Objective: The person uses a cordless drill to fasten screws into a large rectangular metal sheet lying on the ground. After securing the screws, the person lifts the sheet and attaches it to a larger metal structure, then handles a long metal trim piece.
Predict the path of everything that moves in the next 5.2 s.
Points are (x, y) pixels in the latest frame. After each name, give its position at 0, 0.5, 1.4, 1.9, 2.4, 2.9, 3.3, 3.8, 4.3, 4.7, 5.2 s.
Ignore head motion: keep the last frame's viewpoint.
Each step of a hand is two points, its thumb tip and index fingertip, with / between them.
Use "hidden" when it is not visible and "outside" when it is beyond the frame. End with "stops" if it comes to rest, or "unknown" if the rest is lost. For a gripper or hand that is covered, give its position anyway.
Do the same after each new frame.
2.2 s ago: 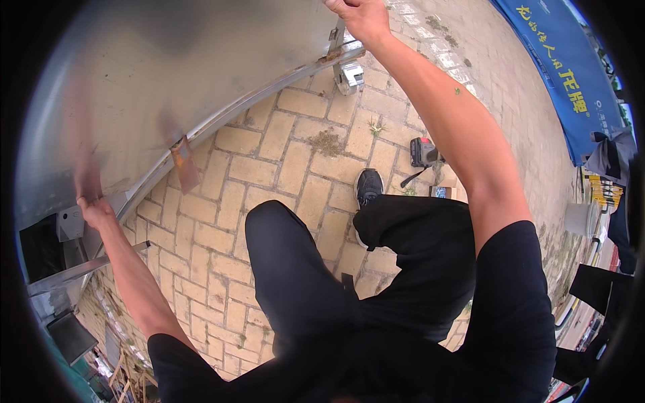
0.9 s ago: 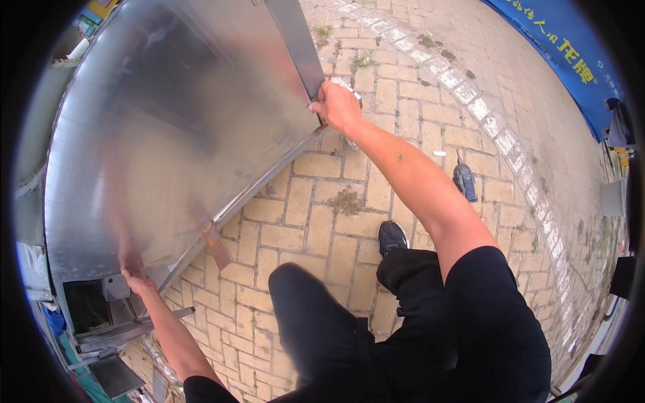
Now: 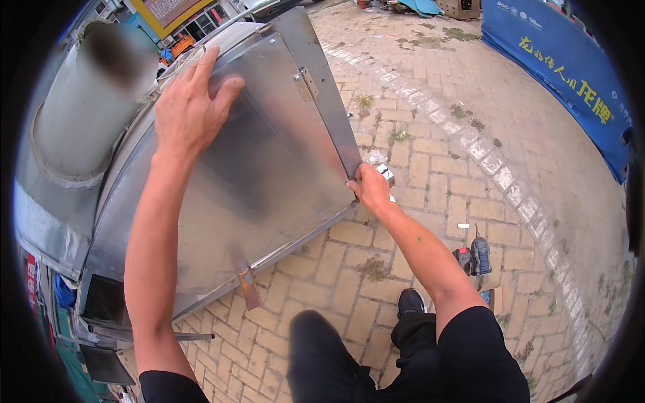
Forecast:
large rectangular metal door panel: (234, 179) (244, 172) (239, 179) (235, 185) (236, 185) (236, 185) (240, 186) (225, 197) (209, 190) stops

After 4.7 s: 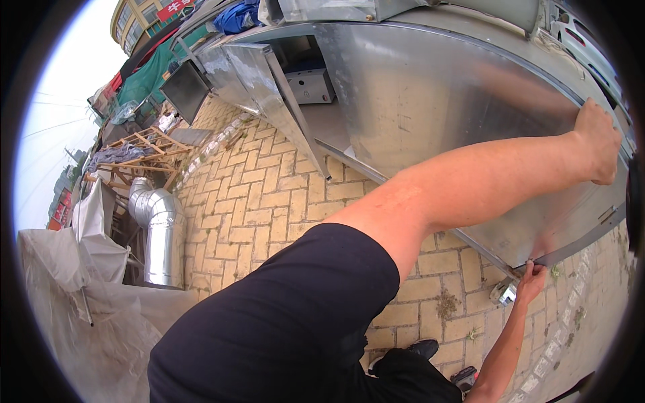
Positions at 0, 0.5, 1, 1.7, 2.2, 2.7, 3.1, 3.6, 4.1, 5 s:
large rectangular metal door panel: (474, 126) (471, 122) (468, 124) (517, 165) (508, 162) (462, 130) (508, 175) (576, 141) (568, 133) (570, 134)
left hand: (596, 162)/(600, 145) (597, 161)/(600, 145) (608, 162)/(605, 143) (603, 153)/(603, 120) (604, 155)/(604, 124) (607, 162)/(608, 133) (601, 160)/(607, 130) (585, 185)/(597, 149) (584, 192)/(595, 159) (580, 190)/(595, 154)
right hand: (532, 260)/(532, 268) (532, 260)/(532, 268) (529, 263)/(531, 270) (522, 260)/(526, 267) (523, 261)/(528, 268) (527, 262)/(529, 271) (520, 270)/(524, 274) outside/(437, 396) outside outside

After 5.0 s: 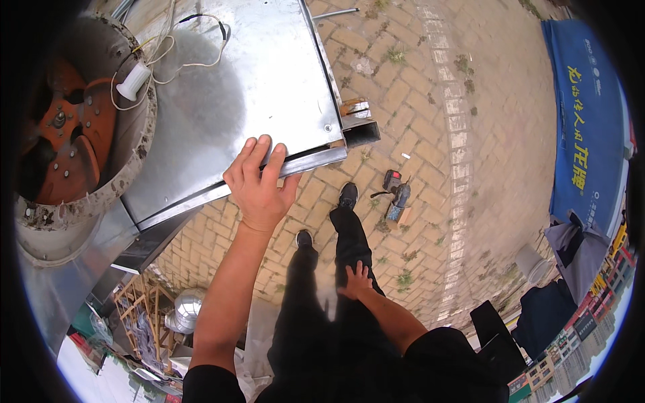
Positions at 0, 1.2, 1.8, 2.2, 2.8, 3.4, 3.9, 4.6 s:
large rectangular metal door panel: (247, 186) (239, 185) (227, 185) (209, 199) (219, 210) (291, 249) (327, 198) (326, 149)
left hand: (292, 170)/(281, 146) (296, 168)/(283, 142) (302, 166)/(289, 140) (226, 202)/(201, 201) (187, 222)/(195, 219) (254, 276)/(259, 272) (293, 214)/(299, 215) (308, 157)/(308, 166)
right hand: (339, 291)/(349, 266) (341, 295)/(351, 270) (336, 252)/(348, 233) (311, 152)/(319, 153) (322, 180)/(318, 182) (386, 243)/(385, 240) (408, 169)/(406, 173) (415, 124)/(414, 132)

